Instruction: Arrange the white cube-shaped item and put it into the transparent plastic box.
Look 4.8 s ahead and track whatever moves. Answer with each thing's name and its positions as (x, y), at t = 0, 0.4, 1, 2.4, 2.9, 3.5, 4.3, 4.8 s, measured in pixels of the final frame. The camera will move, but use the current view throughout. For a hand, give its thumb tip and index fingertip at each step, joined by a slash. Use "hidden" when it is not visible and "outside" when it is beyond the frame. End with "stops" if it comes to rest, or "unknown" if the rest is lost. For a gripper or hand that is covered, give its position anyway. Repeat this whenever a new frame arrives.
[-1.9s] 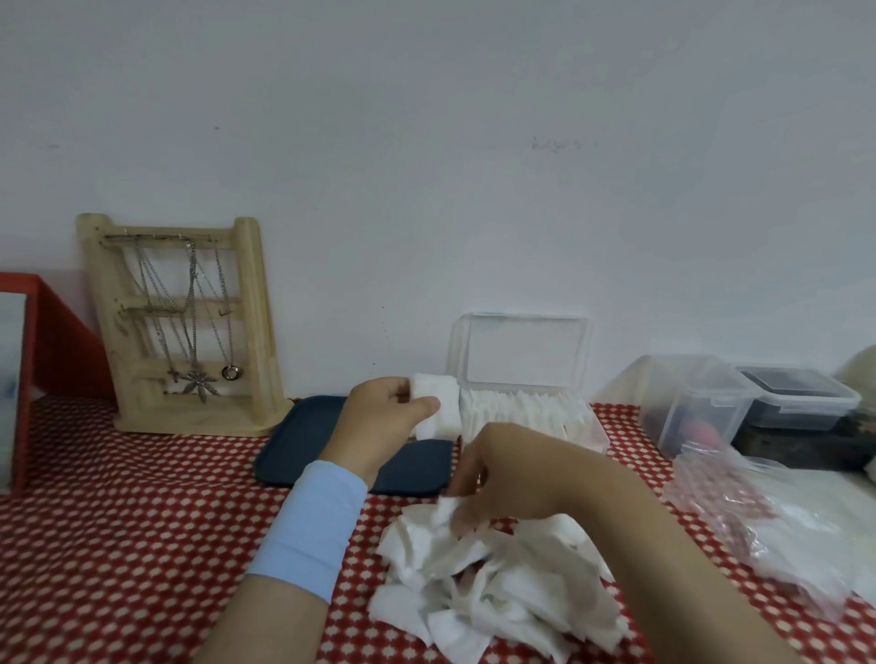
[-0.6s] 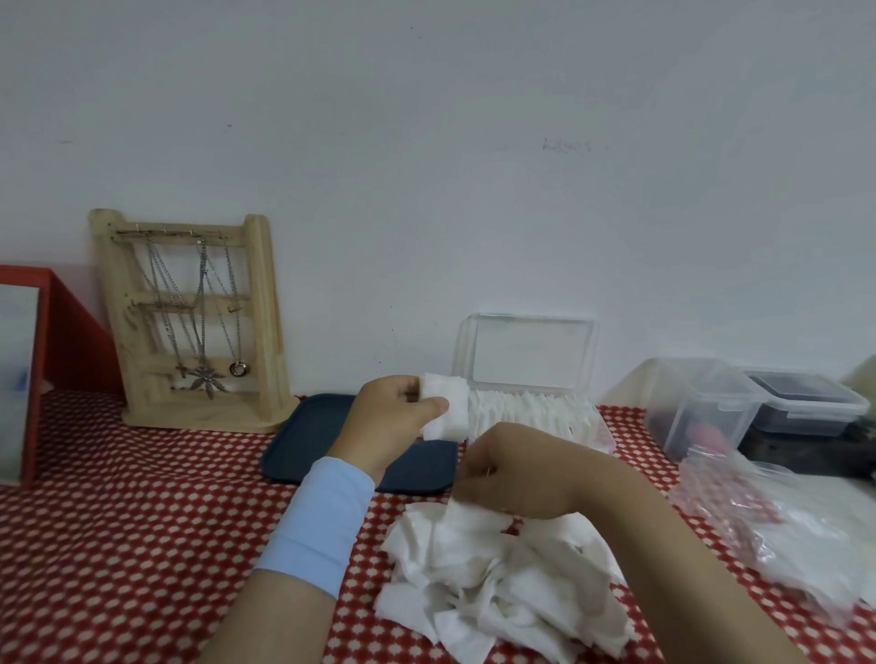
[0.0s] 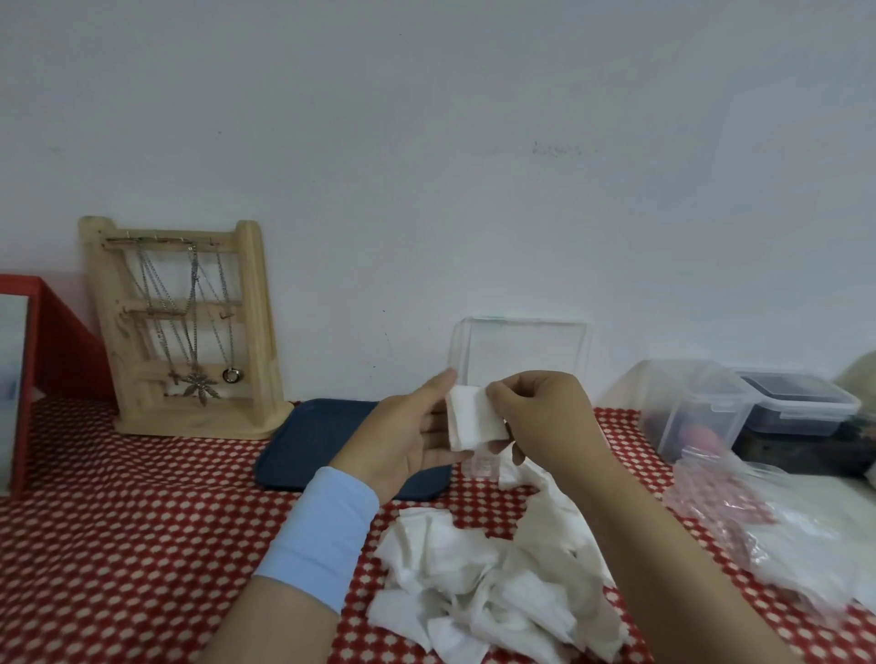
stack of white cotton pads: (472, 418) (478, 421) (514, 375) (498, 438) hidden hidden hidden hidden
stack of white cotton pads: hidden hidden hidden hidden (494, 426) (481, 409) (448, 414) (436, 408)
left hand: (459, 382)/(472, 401) (476, 424)/(485, 408) (471, 401)/(467, 385) (492, 455)/(491, 406) (497, 429)/(493, 394) (481, 418)/(488, 411) (449, 415)/(463, 414) (455, 424)/(455, 407)
right hand: (498, 384)/(486, 402) (471, 416)/(481, 369) (531, 373)/(531, 375) (514, 413)/(520, 429) (521, 450)/(528, 446) (555, 464)/(599, 466) (484, 433)/(484, 441) (496, 421)/(475, 440)

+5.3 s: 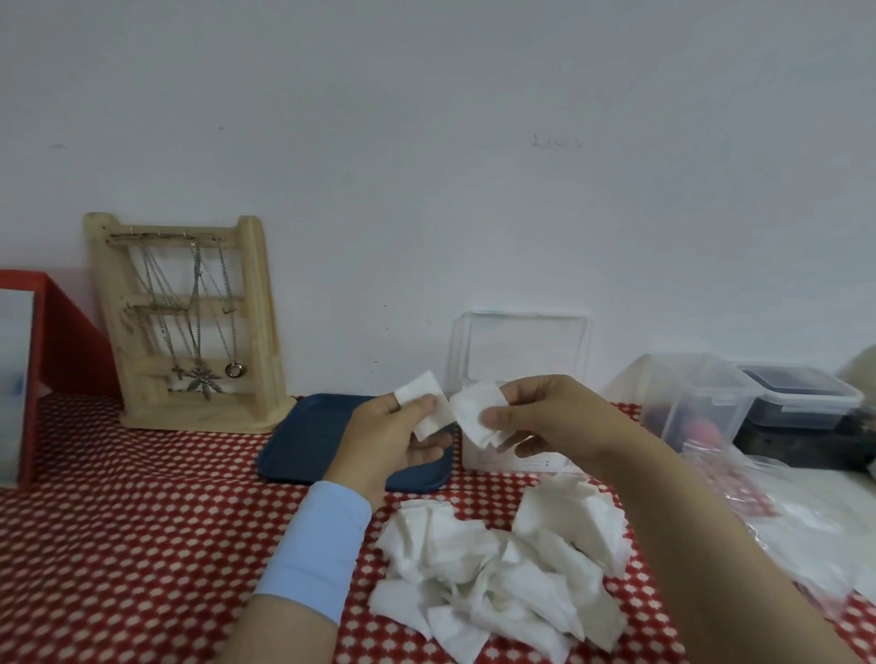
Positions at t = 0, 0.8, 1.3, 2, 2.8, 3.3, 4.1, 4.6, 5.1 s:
stack of white cotton pads: (424, 404) (465, 422) (471, 418) (381, 450) (381, 475) (408, 470) (360, 459) (371, 463) (403, 474)
white cotton pad: hidden hidden hidden (454, 547) (461, 522) (413, 471) hidden hidden hidden
white cotton pad: hidden hidden hidden hidden hidden hidden (421, 533) (432, 501) (412, 468)
left hand: (437, 399)/(442, 398) (454, 409)/(471, 415) (475, 448)/(476, 418) (379, 453)/(385, 443) (366, 461)/(380, 469) (390, 463)/(411, 459) (345, 455)/(354, 455) (357, 456)/(368, 454) (388, 455)/(411, 463)
right hand: (482, 420)/(481, 421) (463, 421)/(485, 424) (468, 411)/(473, 408) (447, 511)/(440, 493) (454, 516)/(456, 511) (408, 472)/(420, 465) (424, 519)/(400, 498) (426, 492)/(428, 489) (401, 460)/(414, 456)

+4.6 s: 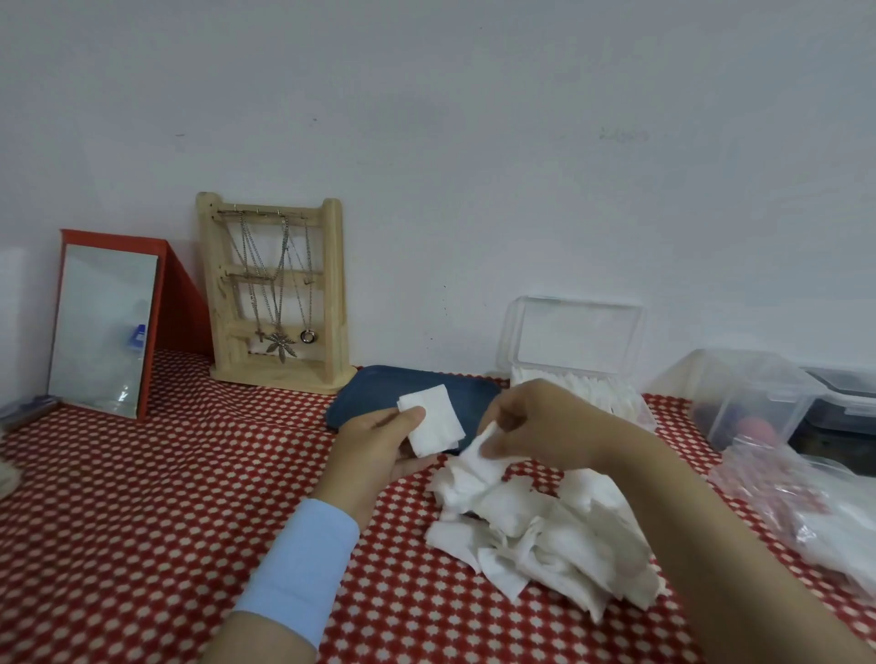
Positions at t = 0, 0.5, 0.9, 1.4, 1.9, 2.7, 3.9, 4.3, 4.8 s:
stack of white cotton pads: (431, 420) (461, 429) (464, 430) (424, 423) (428, 423) (417, 424) (460, 433) (479, 437) (461, 435)
white cotton pad: (486, 456) (471, 424) (471, 429) hidden hidden hidden hidden hidden hidden
white cotton pad: hidden hidden hidden (480, 486) (481, 481) (501, 448) (478, 414) (487, 436) (502, 418)
left hand: (420, 412)/(428, 413) (449, 412)/(468, 423) (444, 405)/(469, 422) (422, 429)/(429, 418) (422, 422)/(428, 416) (404, 405)/(411, 438) (447, 415)/(463, 418) (458, 420)/(473, 428) (452, 433)/(462, 431)
right hand: (481, 448)/(483, 445) (462, 415)/(472, 414) (458, 414)/(475, 419) (475, 439)/(466, 432) (482, 483)/(465, 463) (498, 437)/(499, 436) (476, 404)/(482, 401) (480, 424)/(487, 416) (503, 403)/(501, 395)

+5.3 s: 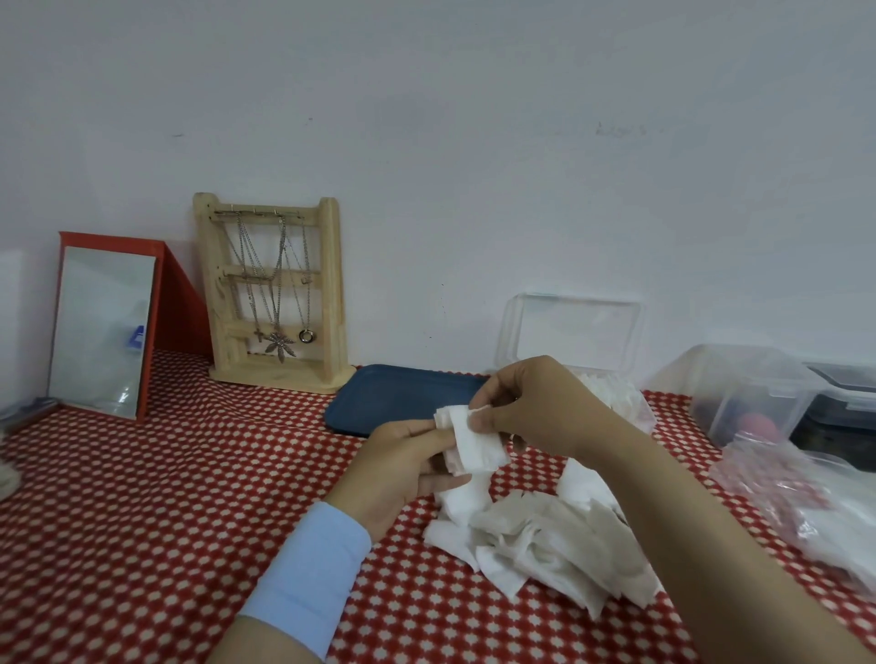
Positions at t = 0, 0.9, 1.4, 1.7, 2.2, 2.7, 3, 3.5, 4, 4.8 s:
stack of white cotton pads: (469, 438) (436, 424) (438, 425) (445, 428) (464, 424) (470, 422) (449, 421) (468, 434) (470, 437) (570, 359)
white cotton pad: (506, 515) (506, 515) (501, 486) (503, 411) (477, 416) (481, 420) (481, 399) (476, 431) hidden hidden
left hand: (459, 427)/(473, 428) (436, 432)/(439, 415) (436, 429)/(441, 417) (434, 418)/(444, 419) (449, 421)/(469, 419) (452, 404)/(468, 411) (444, 417)/(453, 413) (455, 427)/(469, 425) (470, 452)/(475, 430) (539, 366)/(540, 389)
right hand: (474, 417)/(476, 420) (518, 534)/(490, 517) (503, 481)/(493, 470) (503, 422)/(489, 416) (469, 418)/(481, 420) (471, 415)/(492, 417) (489, 387)/(495, 391) (479, 414)/(483, 416) (472, 425)/(475, 363) (573, 358)/(578, 360)

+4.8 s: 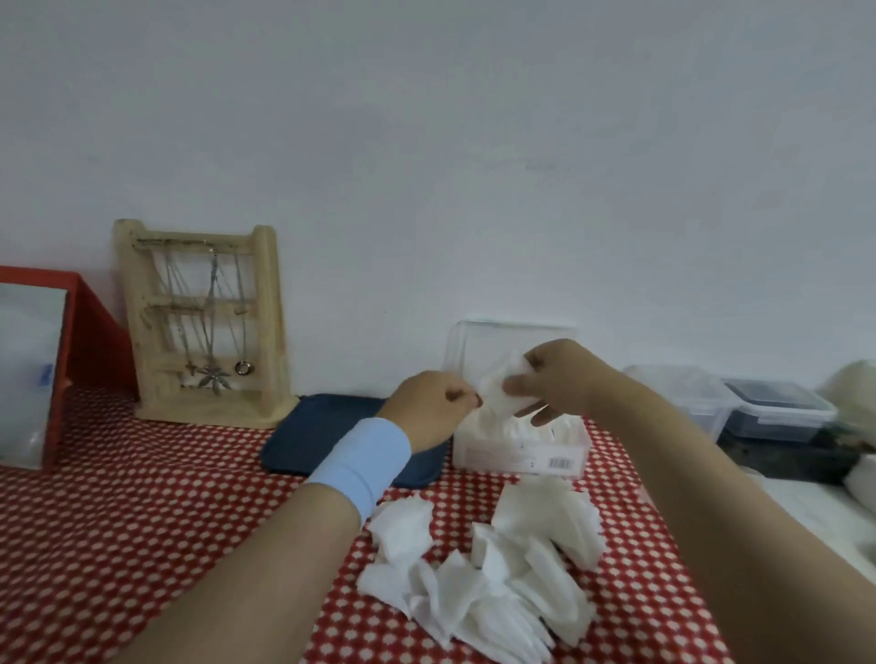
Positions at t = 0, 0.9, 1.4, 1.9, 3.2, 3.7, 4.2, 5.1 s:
stack of white cotton pads: (506, 387) (491, 406) (483, 416) hidden hidden hidden hidden hidden
stack of white cotton pads: hidden hidden hidden hidden (413, 444) (386, 429) (413, 439) (443, 455)
white cotton pad: hidden hidden hidden hidden (399, 522) (399, 522) (447, 472) (445, 455)
left hand: (476, 395)/(478, 419) (472, 420)/(484, 409) (466, 418)/(474, 383) (508, 423)/(506, 393) (405, 442)/(415, 441) (373, 421)/(381, 426) (400, 433)/(408, 447) (433, 427)/(442, 449)
right hand: (509, 386)/(515, 388) (486, 428)/(508, 430) (510, 416)/(502, 434) (533, 428)/(529, 408) (427, 436)/(436, 450) (404, 533)/(384, 510) (436, 458)/(442, 460) (429, 440)/(422, 383)

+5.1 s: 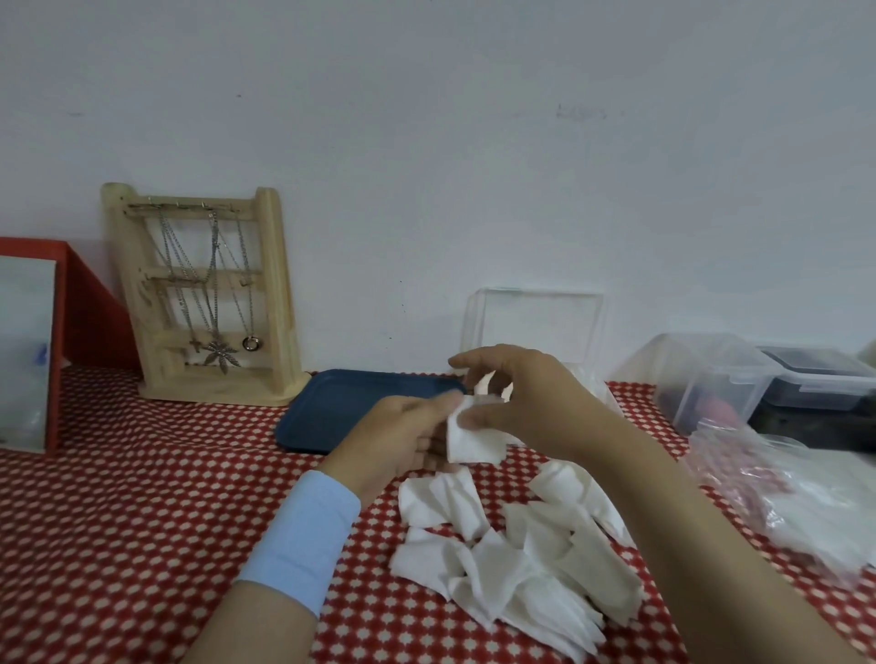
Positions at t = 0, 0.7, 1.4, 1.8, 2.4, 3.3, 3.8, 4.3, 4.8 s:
stack of white cotton pads: (475, 430) (415, 402) (447, 408) (448, 409) (458, 408) (462, 407) (426, 410) (409, 401) (455, 412)
white cotton pad: (461, 501) (450, 470) (475, 415) (493, 379) (466, 408) hidden hidden hidden hidden
white cotton pad: (422, 502) (422, 502) (422, 502) (422, 502) (422, 502) (422, 502) (422, 502) (429, 506) (458, 410)
left hand: (463, 401)/(474, 424) (406, 399)/(415, 392) (446, 407)/(451, 400) (445, 408)/(446, 398) (439, 396)/(453, 397) (437, 371)/(463, 401) (415, 392)/(418, 397) (396, 382)/(399, 385) (438, 397)/(449, 403)
right hand: (459, 415)/(449, 355) (448, 451)/(468, 464) (472, 398)/(474, 402) (496, 366)/(499, 376) (465, 397)/(476, 395) (467, 394)/(472, 396) (458, 395)/(460, 387) (424, 488)/(409, 475) (461, 401)/(466, 408)

